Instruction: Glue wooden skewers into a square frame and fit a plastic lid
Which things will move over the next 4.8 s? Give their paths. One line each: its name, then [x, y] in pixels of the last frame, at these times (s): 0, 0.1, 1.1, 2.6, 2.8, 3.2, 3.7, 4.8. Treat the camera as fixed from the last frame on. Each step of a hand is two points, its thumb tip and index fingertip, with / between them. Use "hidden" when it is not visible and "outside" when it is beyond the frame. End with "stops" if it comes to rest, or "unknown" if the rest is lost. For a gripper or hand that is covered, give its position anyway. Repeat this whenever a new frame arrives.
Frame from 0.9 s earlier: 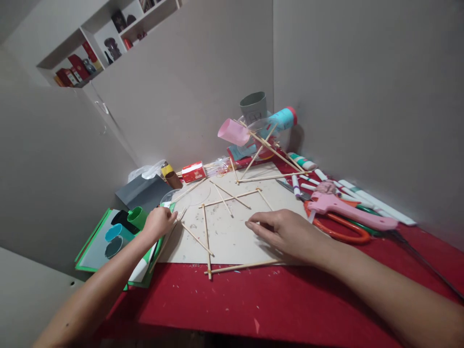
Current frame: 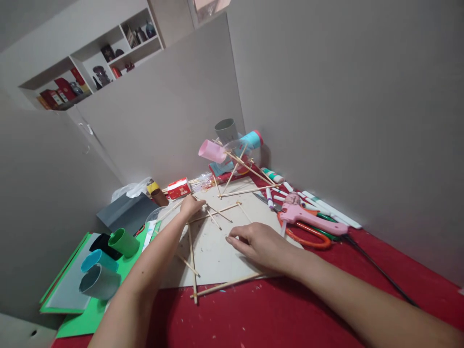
wooden skewer: [212, 217] [215, 217] [214, 239] [182, 256] [183, 255] [184, 256] [188, 265] [189, 268]
wooden skewer: [216, 212] [218, 214] [237, 239] [220, 241] [220, 242] [221, 244] [222, 248] [222, 249]
left hand: [203, 203]/[200, 204] [206, 203]/[203, 203] [221, 222]/[215, 224] [194, 242]/[200, 238] [195, 242]/[200, 239] [198, 243]/[201, 241] [203, 247]/[205, 245] [205, 249]/[208, 248]
right hand: [229, 238]/[231, 247] [230, 237]/[231, 246] [225, 225]/[216, 226] [222, 245]/[220, 254] [223, 245]/[220, 254] [220, 245]/[220, 259] [220, 252]/[220, 259] [222, 252]/[221, 264]

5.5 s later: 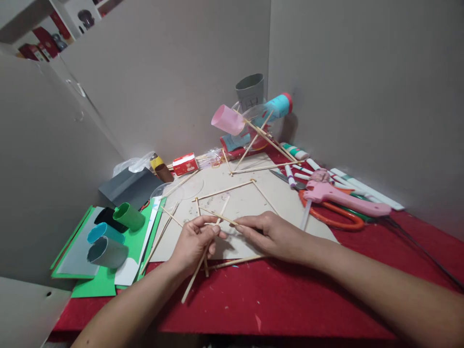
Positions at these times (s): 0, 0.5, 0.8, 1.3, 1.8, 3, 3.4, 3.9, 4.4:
wooden skewer: [207, 246] [207, 246] [212, 259] [216, 254] [218, 257] [205, 254] [211, 253] [208, 251] [203, 253]
wooden skewer: [242, 227] [246, 216] [252, 226] [250, 218] [248, 232] [219, 217] [237, 216] [241, 230] [238, 237]
left hand: [222, 225]/[219, 223] [220, 222]/[222, 228] [230, 230]/[228, 237] [229, 242]/[230, 250] [227, 243]/[230, 255] [213, 225]/[217, 233] [222, 232]/[230, 239] [220, 233]/[226, 229] [216, 225]/[218, 249]
right hand: [238, 229]/[230, 236] [241, 219]/[243, 230] [229, 227]/[240, 239] [231, 216]/[240, 231] [226, 221]/[229, 230] [204, 212]/[217, 225] [229, 216]/[233, 226] [231, 228]/[241, 241] [237, 230]/[246, 243]

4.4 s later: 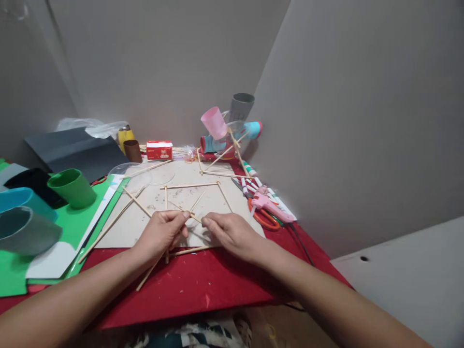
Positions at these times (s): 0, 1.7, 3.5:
wooden skewer: [207, 225] [197, 226] [193, 224]
pink hot glue gun: [272, 206] hidden [228, 227]
left hand: [193, 211]/[189, 234] [182, 209]/[182, 214] [186, 211]/[183, 219]

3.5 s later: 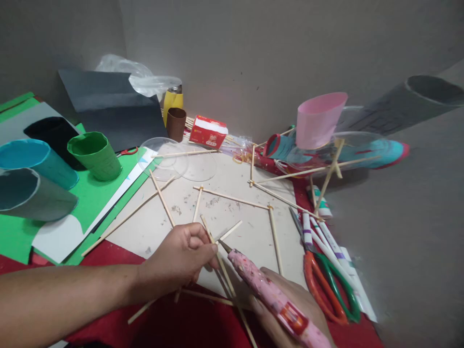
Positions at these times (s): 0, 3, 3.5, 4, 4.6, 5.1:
wooden skewer: [192, 266] [190, 271] [190, 269] [187, 267] [182, 271] [186, 266]
wooden skewer: [225, 274] [226, 275] [224, 273] [230, 292] [222, 291] [229, 271]
pink hot glue gun: [274, 299] hidden hidden hidden [346, 269] [345, 277]
left hand: [221, 247]/[212, 253] [218, 242]/[210, 259] [215, 238]/[211, 260] [218, 236]/[205, 252] [214, 239]/[204, 254] [217, 248]/[207, 247]

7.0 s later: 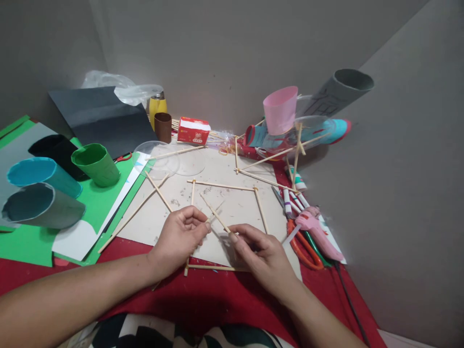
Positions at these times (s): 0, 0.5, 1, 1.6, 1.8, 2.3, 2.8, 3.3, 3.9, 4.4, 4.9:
right hand: [232, 235]/[225, 238] [231, 237]/[227, 244] [231, 238]/[229, 248] [230, 237]/[230, 248] [229, 236]/[229, 246] [227, 236]/[225, 243] stops

